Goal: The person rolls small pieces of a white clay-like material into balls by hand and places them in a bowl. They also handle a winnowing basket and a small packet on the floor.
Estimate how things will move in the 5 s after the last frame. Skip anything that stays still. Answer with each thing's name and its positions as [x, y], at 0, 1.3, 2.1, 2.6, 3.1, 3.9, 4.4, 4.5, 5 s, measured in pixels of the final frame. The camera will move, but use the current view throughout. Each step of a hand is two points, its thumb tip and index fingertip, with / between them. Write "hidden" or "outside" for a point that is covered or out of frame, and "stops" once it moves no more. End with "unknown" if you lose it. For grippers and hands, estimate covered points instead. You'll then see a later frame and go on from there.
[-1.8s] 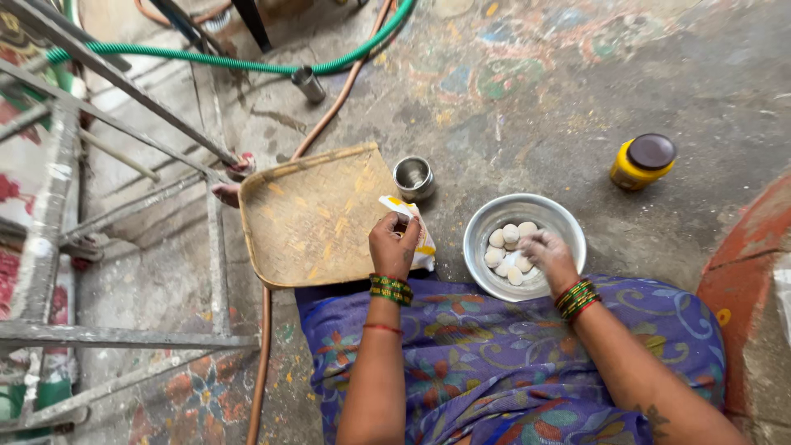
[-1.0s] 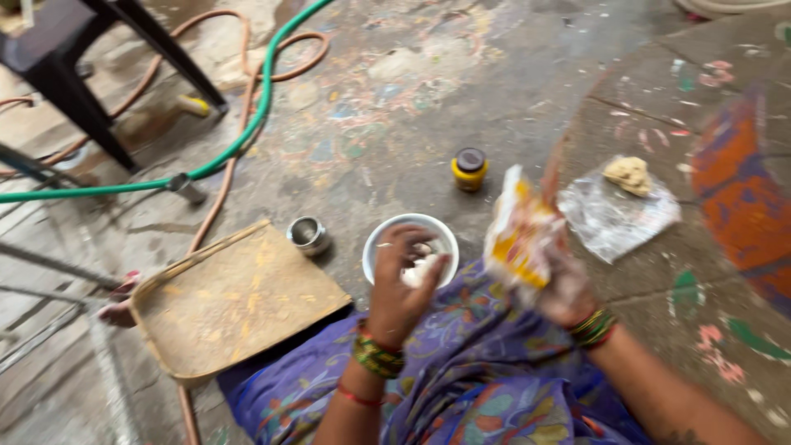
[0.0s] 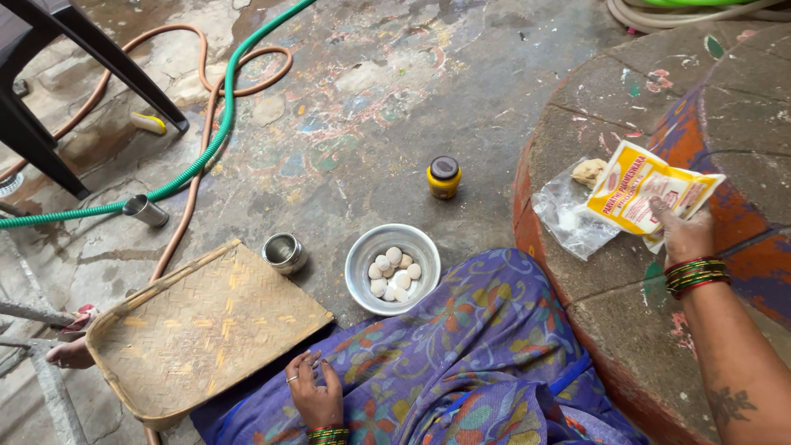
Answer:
yellow and white flour packet: [648, 195] [407, 372] [275, 289] [310, 307] stops
large beige dough lump: [590, 172] [590, 172] [590, 172] [590, 172] [590, 172] [590, 164] [607, 163] [607, 168] [598, 171]
left hand: [323, 363]/[315, 356] [361, 340]/[363, 325] [265, 300]/[266, 300] [291, 318]/[293, 316] [291, 346]/[280, 348] [440, 260]/[439, 254] [576, 196]/[593, 172] [577, 199]/[596, 179] [583, 193]/[588, 193]
right hand: [651, 202]/[662, 190] [412, 335]/[389, 375] [480, 280]/[460, 297] [522, 252]/[503, 262] [595, 197]/[604, 190] [582, 198]/[593, 186] [588, 197]/[594, 189] [588, 199]/[596, 189] [590, 209]/[601, 199]

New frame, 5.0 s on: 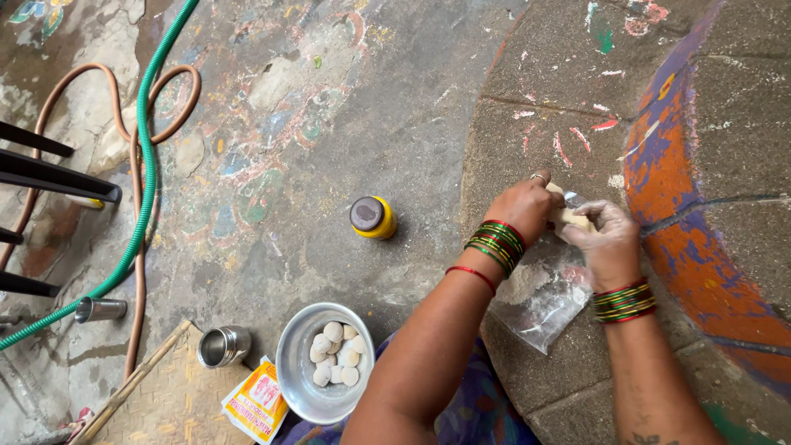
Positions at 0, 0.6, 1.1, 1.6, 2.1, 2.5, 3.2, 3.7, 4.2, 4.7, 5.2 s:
large beige dough lump: [555, 198] [553, 209] [545, 202] [547, 193] [554, 207] [548, 202] [531, 197] stops
small dough ball: [577, 221] [609, 249] [585, 206] [573, 222] [598, 201] [601, 222] [622, 204] [613, 220] [578, 225] [562, 211] [612, 238]
left hand: [550, 212]/[557, 209] [547, 208]/[550, 211] [551, 221]/[557, 188] [564, 225]/[559, 216] [547, 198]/[548, 195] [542, 219]/[561, 198] [481, 274]/[478, 252] [320, 432]/[316, 421] outside/[275, 443] outside/[280, 426] outside/[281, 425]
right hand: [565, 227]/[578, 211] [643, 263]/[631, 244] [598, 224]/[601, 186] [570, 236]/[574, 208] [601, 202]/[611, 184] [618, 213]/[612, 205] [638, 176]/[618, 182] [645, 172]/[616, 208] [598, 190]/[582, 210] [574, 196]/[556, 201] [616, 180]/[605, 207]

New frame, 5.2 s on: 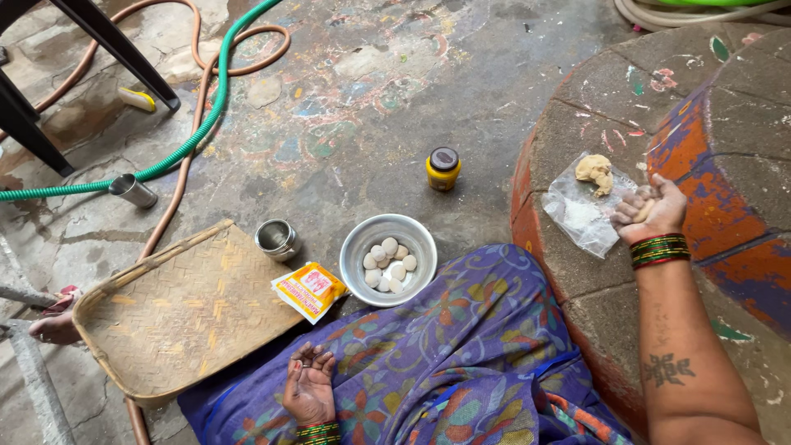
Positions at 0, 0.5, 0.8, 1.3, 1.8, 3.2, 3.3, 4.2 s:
small dough ball: [644, 211] [635, 215] [607, 205] [585, 216] [603, 203] [602, 187] [613, 190] hidden
left hand: [296, 364]/[307, 345] [294, 364]/[309, 344] [294, 364]/[309, 344] [295, 362]/[309, 344] [301, 362]/[312, 345] [298, 362]/[311, 344] [296, 363]/[309, 345] [348, 297]/[354, 294]
right hand: [654, 171]/[646, 187] [650, 189]/[638, 197] [631, 190]/[622, 193] [589, 222]/[583, 212] [619, 203]/[609, 192] [622, 177]/[607, 181] [618, 174]/[602, 173] [397, 216]/[405, 235]

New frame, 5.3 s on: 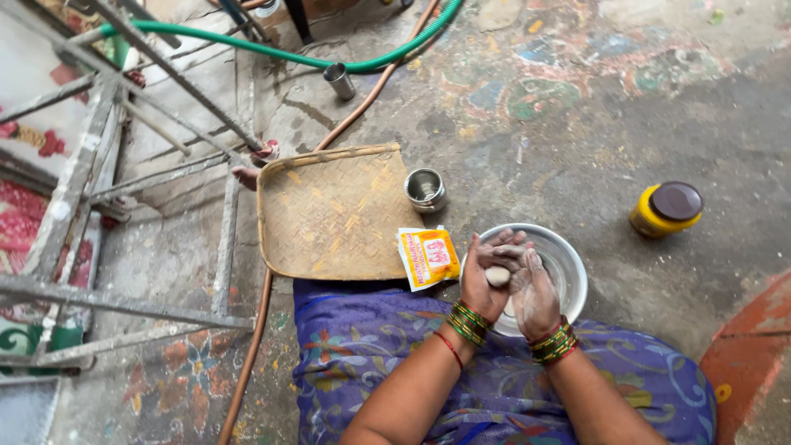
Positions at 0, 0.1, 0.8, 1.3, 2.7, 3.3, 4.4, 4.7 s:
small dough ball: [497, 276] [503, 290] hidden hidden hidden [441, 386] [486, 381] [511, 366]
left hand: [475, 238]/[508, 235] [478, 246]/[511, 240] [462, 303]/[480, 273] [460, 331]/[457, 280] [432, 350]/[469, 299] [423, 325]/[465, 300] [451, 351]/[481, 294] [485, 343]/[498, 279]
right hand: [530, 251]/[497, 251] [523, 256]/[493, 250] [441, 345]/[441, 289] [410, 393]/[407, 326] [425, 369]/[424, 301] [434, 413]/[430, 319] [526, 378]/[517, 276] [565, 353]/[539, 259]

